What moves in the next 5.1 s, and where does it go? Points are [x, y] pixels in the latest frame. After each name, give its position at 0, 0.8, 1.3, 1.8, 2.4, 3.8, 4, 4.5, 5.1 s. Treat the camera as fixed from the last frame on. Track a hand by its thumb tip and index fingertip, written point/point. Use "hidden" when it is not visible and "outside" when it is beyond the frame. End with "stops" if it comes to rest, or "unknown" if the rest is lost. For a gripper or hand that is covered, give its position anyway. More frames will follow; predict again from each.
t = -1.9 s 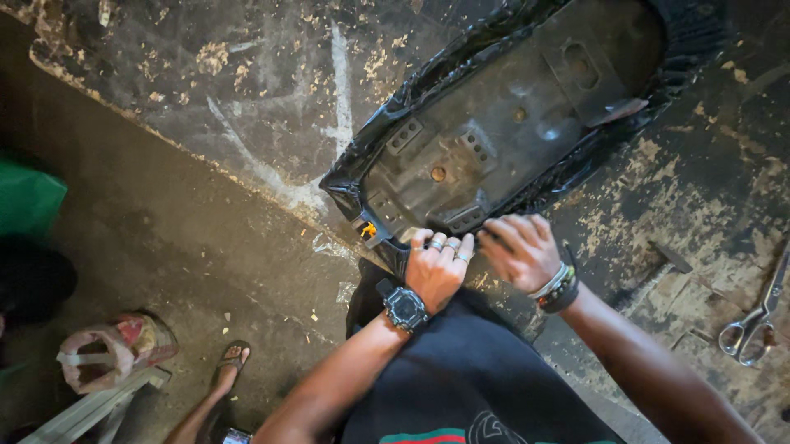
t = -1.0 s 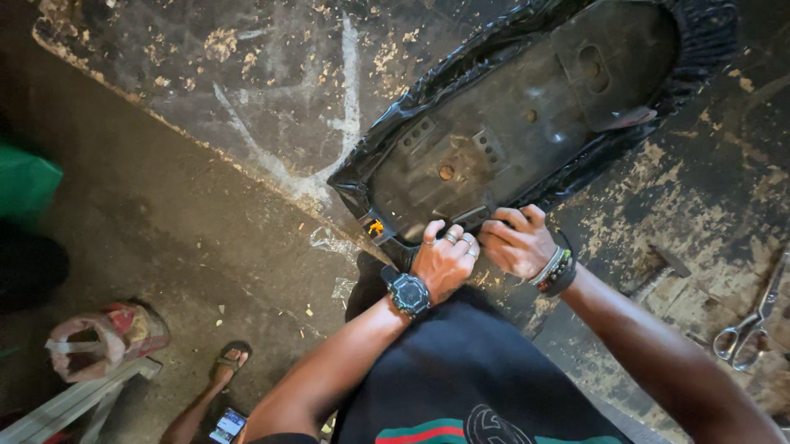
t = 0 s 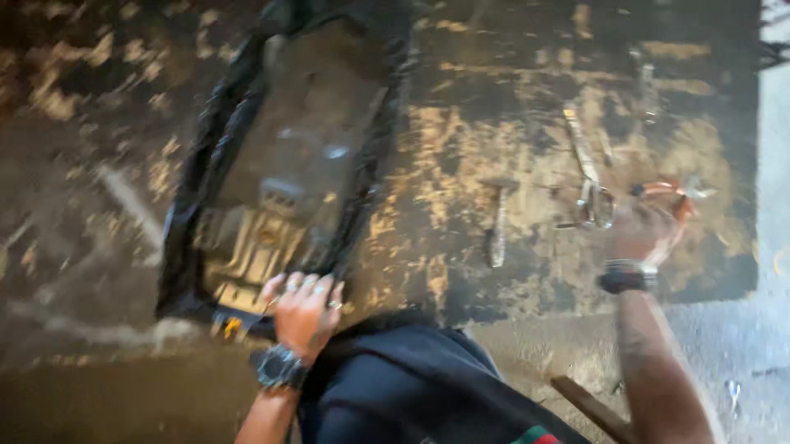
motorcycle seat with black cover: [294, 160] [304, 145] [290, 156] [287, 160] stops
orange-handled pliers: [667, 197] [585, 191] [574, 198] [562, 205] [373, 220] [324, 267] [319, 267] [310, 278] [316, 277]
left hand: [339, 284]/[330, 280] [352, 270]/[333, 256] [345, 262]/[335, 256] [345, 263]/[336, 257] [341, 262]/[333, 259] [337, 265]/[330, 259] stops
right hand: [613, 210]/[628, 212] [580, 206]/[588, 207] [530, 223]/[539, 218] [547, 217]/[560, 213] [384, 233]/[370, 207] [352, 271]/[347, 247] [352, 270]/[345, 242] [355, 283]/[334, 244] [352, 277]/[347, 247]

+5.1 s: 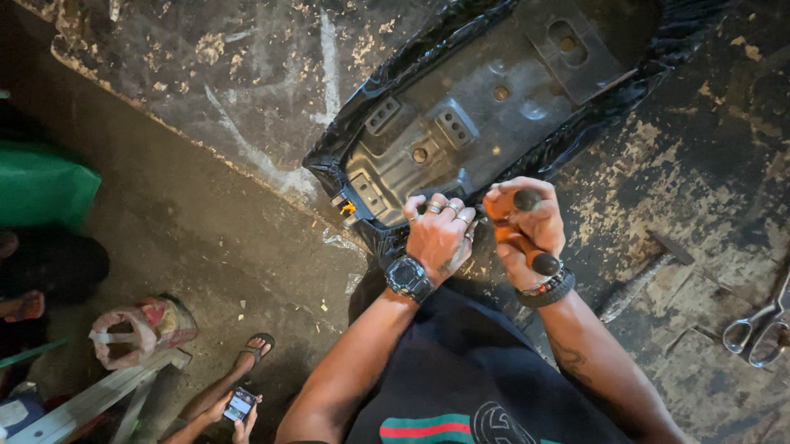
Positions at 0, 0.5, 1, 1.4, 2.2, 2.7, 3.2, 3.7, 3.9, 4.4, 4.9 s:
orange-handled pliers: [511, 227] [505, 233] [510, 234] [524, 221] [464, 245] [452, 260] [452, 262] [445, 270] [450, 273] [646, 270] [716, 312]
small hammer: [642, 279] [642, 279] [642, 279] [642, 279] [642, 279] [642, 279] [642, 279] [642, 279] [642, 279] [672, 270] [696, 263]
left hand: [470, 226]/[471, 214] [471, 225]/[471, 217] [469, 229]/[472, 214] [471, 226]/[473, 217] [421, 248]/[425, 232] [424, 254]/[428, 235] [426, 259]/[431, 239] [430, 261]/[432, 238] [432, 260]/[435, 240] [434, 259]/[438, 244] [441, 257]/[442, 243]
right hand: [498, 245]/[511, 215] [493, 256]/[508, 216] [497, 252]/[516, 219] [523, 247]/[552, 196] [462, 280]/[466, 233] [443, 289]/[449, 246] [439, 294]/[451, 250] [430, 296]/[441, 258] [429, 293]/[448, 262] [625, 273]/[660, 251] [648, 296]/[685, 301]

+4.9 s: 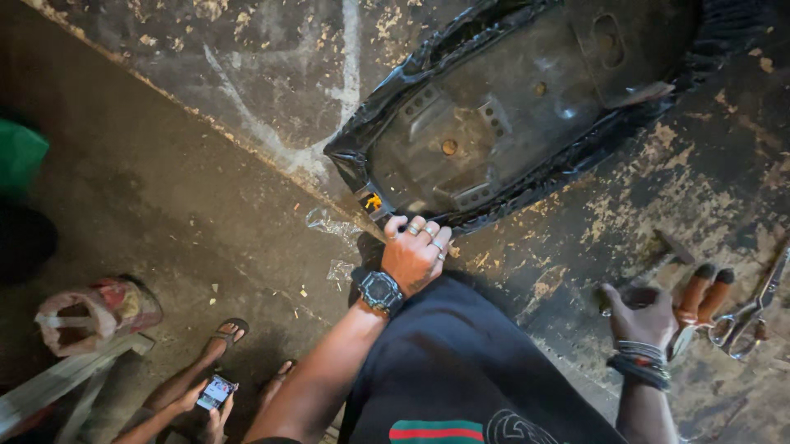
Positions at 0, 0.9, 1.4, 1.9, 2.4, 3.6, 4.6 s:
small hammer: [654, 265] [512, 263] [541, 277] [513, 260] [537, 258] [517, 253] [567, 243]
left hand: [445, 246]/[448, 232] [450, 246]/[451, 231] [454, 248]/[452, 234] [454, 250]/[452, 236] [455, 252]/[449, 232] [454, 256]/[449, 238] [465, 240]/[471, 226]
right hand: [614, 292]/[642, 298] [514, 287]/[520, 270] [528, 286]/[530, 272] [518, 283]/[523, 278] [523, 278]/[524, 268] [510, 279]/[518, 274] [558, 272]/[570, 243]

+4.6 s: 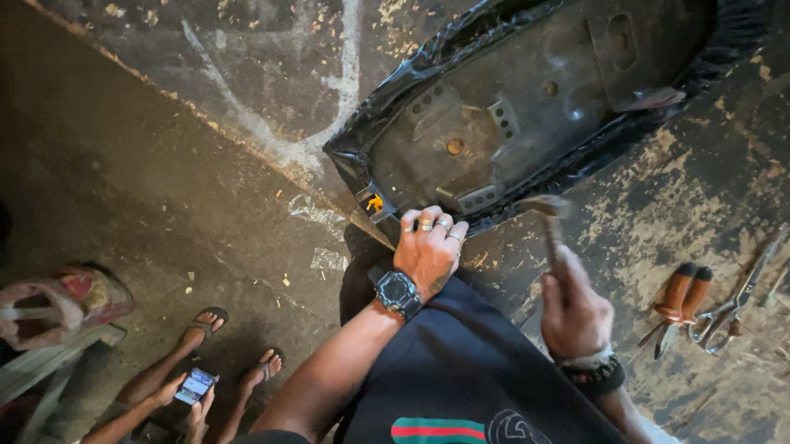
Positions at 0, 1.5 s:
small hammer: [554, 242] [545, 270]
right hand: [547, 272]/[561, 244] [536, 296]/[545, 268]

